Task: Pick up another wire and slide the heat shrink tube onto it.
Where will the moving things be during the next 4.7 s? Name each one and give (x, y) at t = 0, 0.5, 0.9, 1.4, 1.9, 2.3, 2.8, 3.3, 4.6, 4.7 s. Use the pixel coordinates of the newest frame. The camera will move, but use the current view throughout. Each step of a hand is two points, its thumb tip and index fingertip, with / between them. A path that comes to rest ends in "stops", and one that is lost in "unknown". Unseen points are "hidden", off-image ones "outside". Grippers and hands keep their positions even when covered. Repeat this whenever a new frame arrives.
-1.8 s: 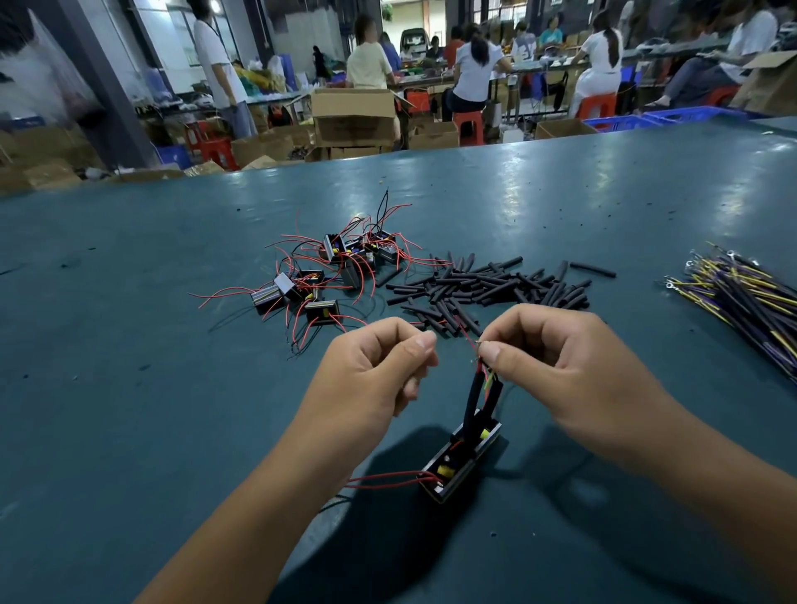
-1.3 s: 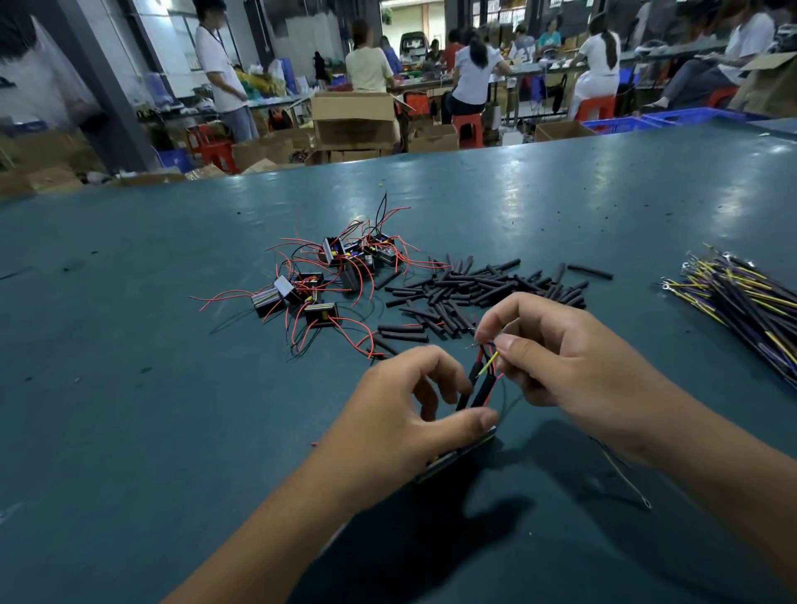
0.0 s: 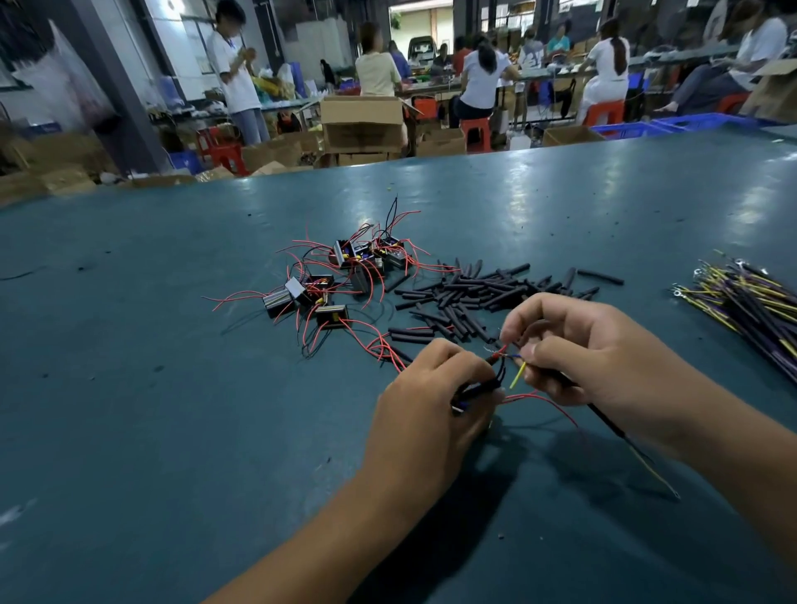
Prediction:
black module pair with sleeved cable: (476, 401) (474, 423) (473, 423) (470, 423) (475, 419) (475, 420) (473, 421) (478, 423) (472, 438) (472, 440)
left hand: (506, 393)/(493, 381) (489, 390)/(473, 393) (487, 397)/(471, 396) (484, 386)/(471, 389) (489, 383)/(478, 381) (491, 375)/(486, 372) (486, 368)/(482, 371) (484, 381)/(497, 367) (489, 379)/(493, 365) (494, 382)/(496, 368)
right hand: (522, 352)/(510, 351) (508, 361)/(518, 361) (502, 372)/(500, 363) (503, 370)/(504, 369) (506, 368)/(505, 368) (506, 367)/(505, 370) (503, 366)/(502, 371) (512, 365)/(502, 370) (519, 359)/(506, 359) (523, 351)/(505, 345)

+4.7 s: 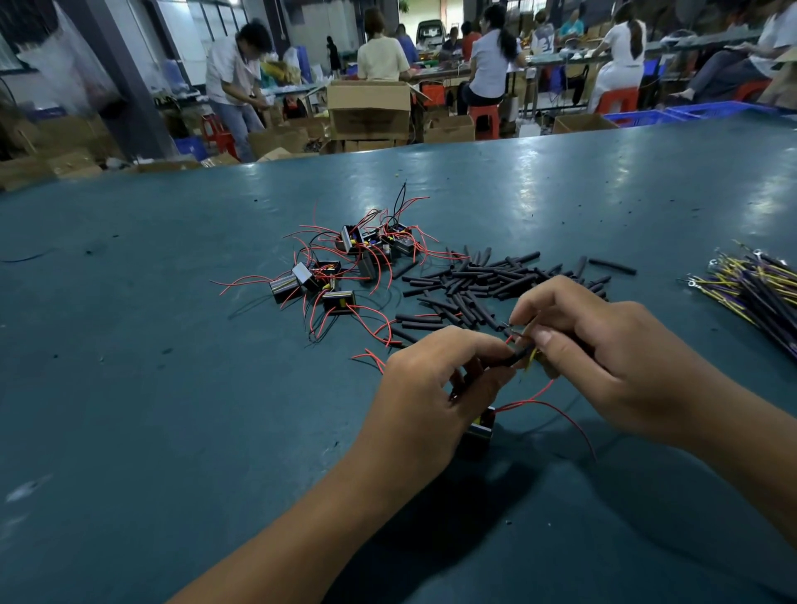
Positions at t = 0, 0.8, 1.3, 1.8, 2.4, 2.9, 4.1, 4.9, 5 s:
black module pair with sleeved cable: (479, 423) (467, 424) (464, 426) (461, 420) (463, 415) (463, 416) (456, 421) (455, 430) (458, 437)
left hand: (502, 367)/(505, 352) (498, 372)/(500, 348) (501, 374)/(502, 378) (487, 376)/(492, 368) (479, 363)/(490, 351) (483, 367)/(487, 356) (490, 358)/(495, 358) (494, 376)/(498, 356) (489, 372)/(496, 356)
right hand: (533, 335)/(515, 329) (517, 351)/(511, 328) (509, 350)/(517, 356) (516, 352)/(514, 352) (519, 349)/(518, 351) (517, 349)/(514, 353) (530, 348)/(515, 349) (517, 351)/(516, 351) (517, 351)/(513, 350)

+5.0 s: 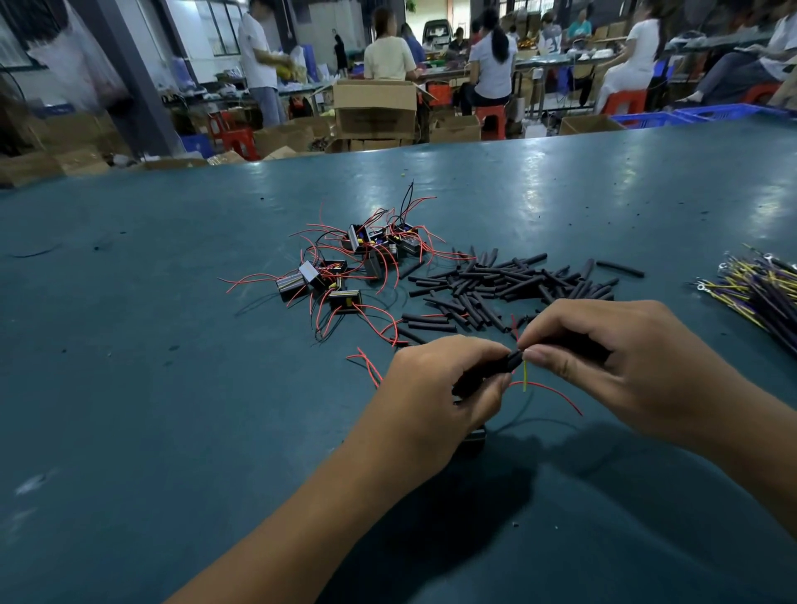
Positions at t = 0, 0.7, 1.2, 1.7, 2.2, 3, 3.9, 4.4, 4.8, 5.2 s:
black module pair with sleeved cable: (473, 436) (455, 425) (463, 427) (492, 427) (496, 431) (632, 196) (633, 223) stops
left hand: (499, 373)/(506, 357) (463, 339)/(470, 350) (486, 342)/(484, 328) (486, 347)/(509, 312) (481, 341)/(490, 336) (446, 315)/(437, 346) (427, 321)/(427, 345) (444, 304)/(449, 306) unknown
right hand: (528, 351)/(523, 351) (555, 302)/(550, 287) (492, 341)/(488, 350) (506, 333)/(501, 331) (501, 336)/(508, 352) (670, 130)/(672, 132) (367, 227)/(391, 239) unknown

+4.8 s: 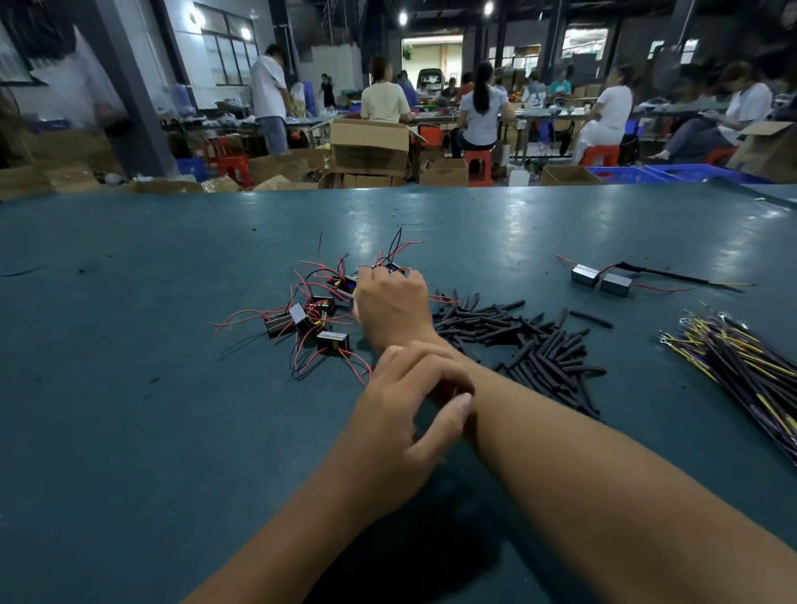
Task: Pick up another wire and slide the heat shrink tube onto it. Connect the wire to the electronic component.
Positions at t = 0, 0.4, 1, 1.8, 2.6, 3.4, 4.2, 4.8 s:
black module with red and black wires: hidden (421, 219) (489, 274) (553, 471) (539, 478) (532, 484) (561, 499) (556, 511)
black module with red and black wires: hidden hidden (383, 368) (392, 443) (426, 496) (437, 475) hidden hidden
right hand: (369, 275)/(370, 272) (423, 213)/(442, 217) (518, 283)/(504, 270) (515, 418)/(523, 421) (495, 436)/(506, 444) (484, 456)/(493, 464) (508, 416)/(497, 413) (510, 434)/(511, 427)

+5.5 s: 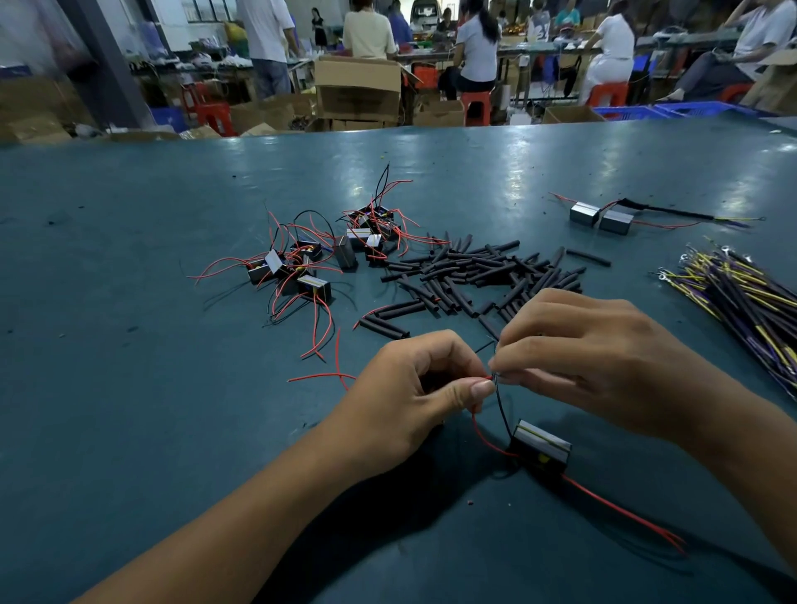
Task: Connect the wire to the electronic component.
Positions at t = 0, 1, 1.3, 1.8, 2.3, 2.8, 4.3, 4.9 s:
left hand: (489, 382)/(482, 386) (490, 378)/(482, 383) (491, 377)/(482, 384) (490, 379)/(484, 382) (490, 375)/(484, 380) (493, 370)/(485, 374) (487, 366)/(481, 373) (488, 361)/(484, 366)
right hand: (501, 360)/(499, 365) (504, 363)/(499, 358) (496, 362)/(502, 362) (501, 371)/(508, 375) (514, 352)/(507, 356) (495, 365)/(500, 371) (508, 354)/(498, 344) (489, 354)/(510, 375)

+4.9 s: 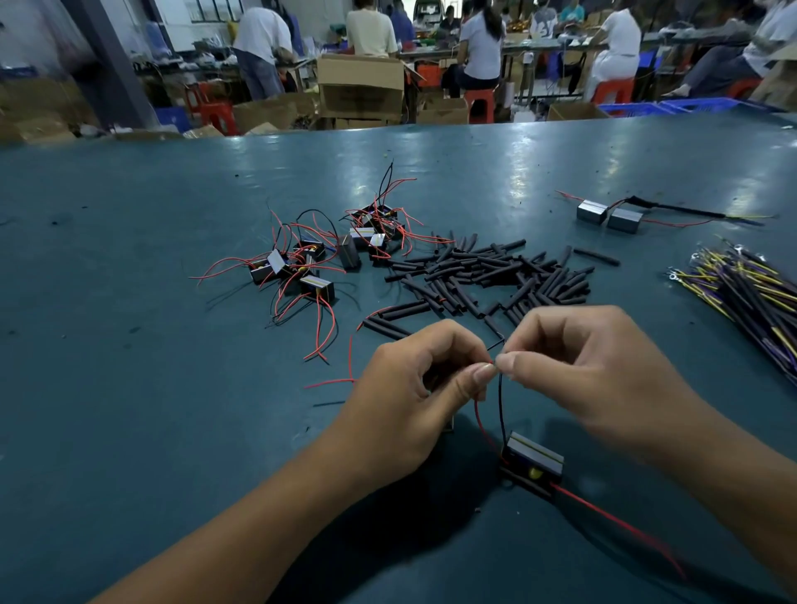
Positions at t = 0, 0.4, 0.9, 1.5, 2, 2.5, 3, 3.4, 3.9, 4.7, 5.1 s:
black module with red and black wires: (533, 461) (528, 463) (528, 466) (525, 472) (524, 470) (523, 470) (525, 469) (523, 468) (522, 470) (498, 466) (499, 464)
left hand: (493, 367)/(489, 372) (488, 370)/(486, 380) (493, 373)/(490, 382) (491, 373)/(486, 385) (492, 370)/(489, 381) (489, 372)/(483, 386) (490, 368)/(487, 380) (491, 370)/(485, 381) (484, 351)/(477, 364) (487, 378)/(484, 386) (499, 405)/(506, 404)
right hand: (493, 360)/(515, 382) (516, 358)/(512, 347) (502, 364)/(509, 367) (514, 364)/(507, 356) (505, 360)/(513, 373) (506, 367)/(506, 361) (499, 370)/(506, 379) (497, 376)/(519, 386) (499, 359)/(502, 370) (518, 355)/(500, 338) (509, 370)/(508, 364)

